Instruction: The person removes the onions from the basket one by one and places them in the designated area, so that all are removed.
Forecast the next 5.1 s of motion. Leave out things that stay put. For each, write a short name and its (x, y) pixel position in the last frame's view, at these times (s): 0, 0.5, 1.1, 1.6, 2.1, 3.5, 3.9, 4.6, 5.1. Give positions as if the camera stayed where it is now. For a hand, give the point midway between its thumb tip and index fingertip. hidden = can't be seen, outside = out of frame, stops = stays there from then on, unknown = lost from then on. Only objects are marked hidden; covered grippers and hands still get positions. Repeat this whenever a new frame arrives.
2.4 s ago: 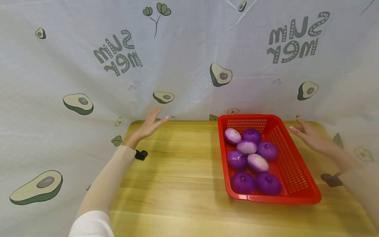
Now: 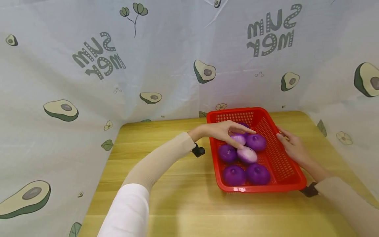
purple onion: (258, 174) (258, 174) (258, 174) (258, 174) (260, 176) (260, 154) (247, 140) (213, 123) (194, 119)
left hand: (257, 141) (270, 154) (275, 167) (274, 175) (271, 182) (273, 158) (258, 142) (224, 121) (205, 117)

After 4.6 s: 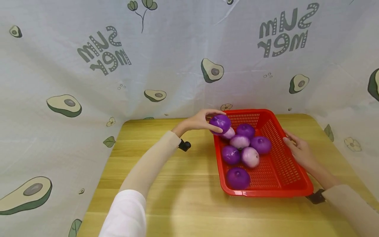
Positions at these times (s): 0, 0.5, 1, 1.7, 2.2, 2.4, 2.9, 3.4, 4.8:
purple onion: (220, 124) (199, 120) (191, 123) (187, 129) stops
left hand: (231, 122) (210, 118) (201, 122) (197, 129) (196, 127) (198, 126) (211, 127) (232, 141) (252, 174)

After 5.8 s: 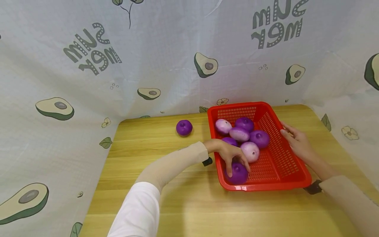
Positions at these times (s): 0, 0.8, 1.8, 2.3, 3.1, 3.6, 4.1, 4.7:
purple onion: (237, 173) (241, 164) (212, 136) (186, 127) (162, 129) stops
left hand: (248, 176) (253, 164) (221, 133) (195, 124) (170, 125) (170, 126) (171, 127) (174, 117)

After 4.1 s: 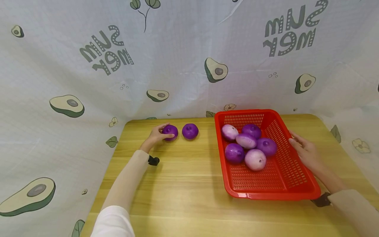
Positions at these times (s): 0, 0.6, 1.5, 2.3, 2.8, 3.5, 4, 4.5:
left hand: (178, 129) (182, 119) (226, 122) (262, 138) (271, 149) (276, 158) (272, 166) (272, 169)

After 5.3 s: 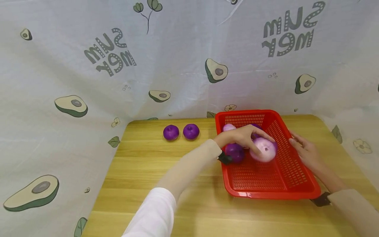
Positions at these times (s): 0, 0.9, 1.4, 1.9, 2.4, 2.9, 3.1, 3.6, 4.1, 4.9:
pale pink onion: (264, 149) (232, 136) (207, 138) (193, 145) (190, 149) stops
left hand: (277, 149) (242, 133) (216, 135) (201, 143) (198, 147) (199, 148) (199, 147) (204, 135) (225, 126) (247, 145)

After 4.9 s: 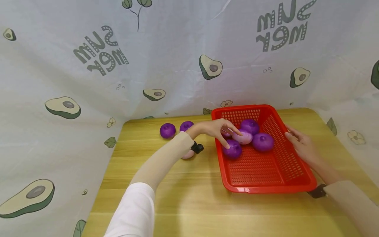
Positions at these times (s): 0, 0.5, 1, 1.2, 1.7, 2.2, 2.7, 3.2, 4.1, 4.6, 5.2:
glossy purple onion: (232, 149) (232, 149) (233, 149) (233, 150) (234, 152) (235, 154) (241, 151) (238, 142) (193, 128) (171, 135) (166, 145)
left hand: (243, 142) (243, 145) (243, 147) (244, 149) (245, 152) (245, 156) (251, 152) (246, 141) (201, 127) (180, 134) (174, 146)

